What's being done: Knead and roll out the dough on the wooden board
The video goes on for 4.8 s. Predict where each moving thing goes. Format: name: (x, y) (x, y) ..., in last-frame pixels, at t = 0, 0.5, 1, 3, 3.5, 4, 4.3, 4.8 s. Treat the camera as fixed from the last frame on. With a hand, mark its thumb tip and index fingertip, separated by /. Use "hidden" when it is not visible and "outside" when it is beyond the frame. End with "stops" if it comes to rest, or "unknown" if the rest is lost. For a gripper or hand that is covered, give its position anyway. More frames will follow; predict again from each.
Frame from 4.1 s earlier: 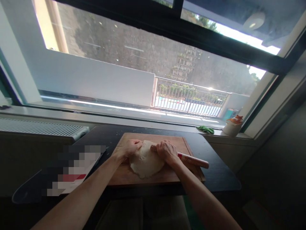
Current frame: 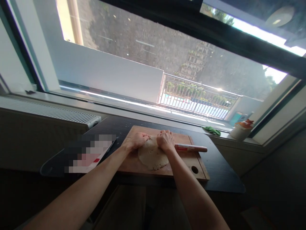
wooden rolling pin with red label: (181, 147) (181, 144) (182, 147) (193, 147) (195, 149) (188, 151) (188, 151) (194, 152)
right hand: (161, 134)/(161, 134) (161, 129)/(162, 130) (162, 132)/(161, 135) (177, 134)/(177, 138) (174, 134)/(174, 141) (167, 134)/(167, 138) (167, 135)/(167, 140) (196, 145)/(195, 151)

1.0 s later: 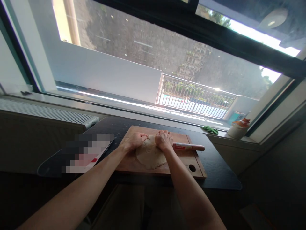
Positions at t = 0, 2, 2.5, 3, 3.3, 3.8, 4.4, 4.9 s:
wooden rolling pin with red label: (179, 146) (191, 146) (192, 148) (185, 150) (185, 150) (191, 151) (169, 145) (172, 151)
right hand: (159, 132)/(159, 134) (175, 133)/(174, 138) (172, 133)/(172, 141) (164, 133)/(165, 137) (165, 135)/(165, 139) (193, 144)/(192, 150) (181, 142)/(180, 147) (182, 156)/(182, 154)

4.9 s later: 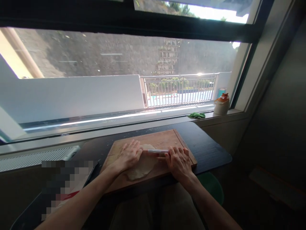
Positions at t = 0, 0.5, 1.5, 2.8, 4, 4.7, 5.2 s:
left hand: (140, 150)/(139, 144) (146, 141)/(147, 140) (141, 147)/(142, 148) (152, 139)/(151, 140) (152, 135)/(150, 134) (152, 139)/(152, 137) (143, 149)/(142, 143)
right hand: (167, 154)/(168, 151) (170, 153)/(168, 148) (171, 159)/(168, 152) (168, 151)/(167, 143) (164, 156)/(165, 146) (162, 154)/(164, 145) (160, 168)/(161, 153)

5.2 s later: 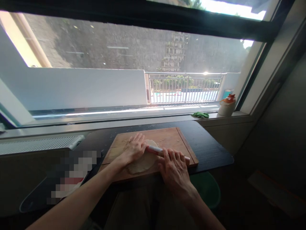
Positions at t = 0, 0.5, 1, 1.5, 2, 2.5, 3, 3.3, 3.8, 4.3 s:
wooden rolling pin with red label: (161, 152) (163, 142) (161, 146) (161, 140) (159, 141) (159, 140) (159, 138) (159, 138) (159, 141) (159, 137)
left hand: (145, 143)/(144, 138) (154, 132)/(151, 130) (150, 139)/(150, 137) (152, 132)/(150, 132) (150, 135)/(149, 134) (150, 133)/(148, 130) (150, 131)/(147, 127) (149, 129)/(146, 125) (148, 135)/(147, 131) (150, 131)/(147, 127)
right hand: (161, 163)/(163, 149) (164, 140)/(169, 142) (160, 146)/(165, 139) (162, 134)/(165, 136) (160, 134)/(164, 136) (160, 133)/(163, 135) (160, 130)/(163, 133) (160, 128)/(163, 132) (162, 134)/(164, 135) (161, 129)/(164, 133)

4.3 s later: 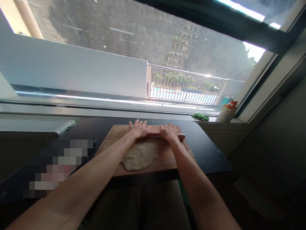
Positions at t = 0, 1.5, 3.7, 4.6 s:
flattened pale dough: (140, 155) (139, 155) (141, 148) (136, 152)
wooden rolling pin with red label: (158, 135) (161, 151) (167, 137) (163, 144)
left hand: (150, 127)/(146, 122) (149, 137)/(149, 133) (146, 130)/(143, 133) (129, 127)/(127, 130)
right hand: (162, 126)/(164, 130) (159, 153)/(160, 149) (165, 136)/(167, 136) (162, 146)/(163, 145)

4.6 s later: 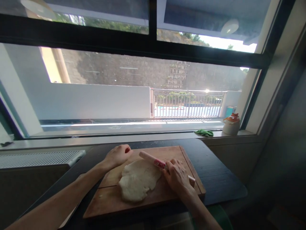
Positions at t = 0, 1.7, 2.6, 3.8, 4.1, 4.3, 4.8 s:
flattened pale dough: (139, 179) (138, 183) (140, 183) (141, 184) stops
wooden rolling pin with red label: (166, 167) (157, 177) (162, 175) (163, 165) (163, 162) (163, 168) (163, 162)
left hand: (133, 152)/(131, 155) (144, 165)/(146, 160) (148, 164)/(148, 162) (151, 155)/(150, 155) (152, 153)/(149, 149) (151, 158)/(148, 158) (150, 153)/(147, 151)
right hand: (165, 169)/(166, 169) (160, 185)/(156, 177) (163, 174)/(163, 174) (166, 159)/(168, 164) (167, 155)/(168, 157) (165, 164)/(167, 163) (165, 152)/(166, 155)

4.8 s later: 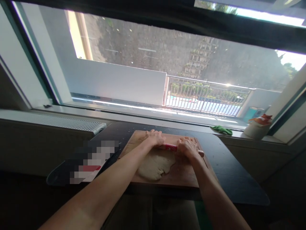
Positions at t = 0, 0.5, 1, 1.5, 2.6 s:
left hand: (165, 138)/(161, 135) (163, 144)/(161, 138) (161, 135)/(159, 133) (163, 141)/(160, 140) (165, 140)/(161, 138)
right hand: (180, 140)/(180, 143) (179, 150)/(180, 149) (179, 137)/(179, 140) (180, 145)/(180, 144) (179, 142)/(180, 144)

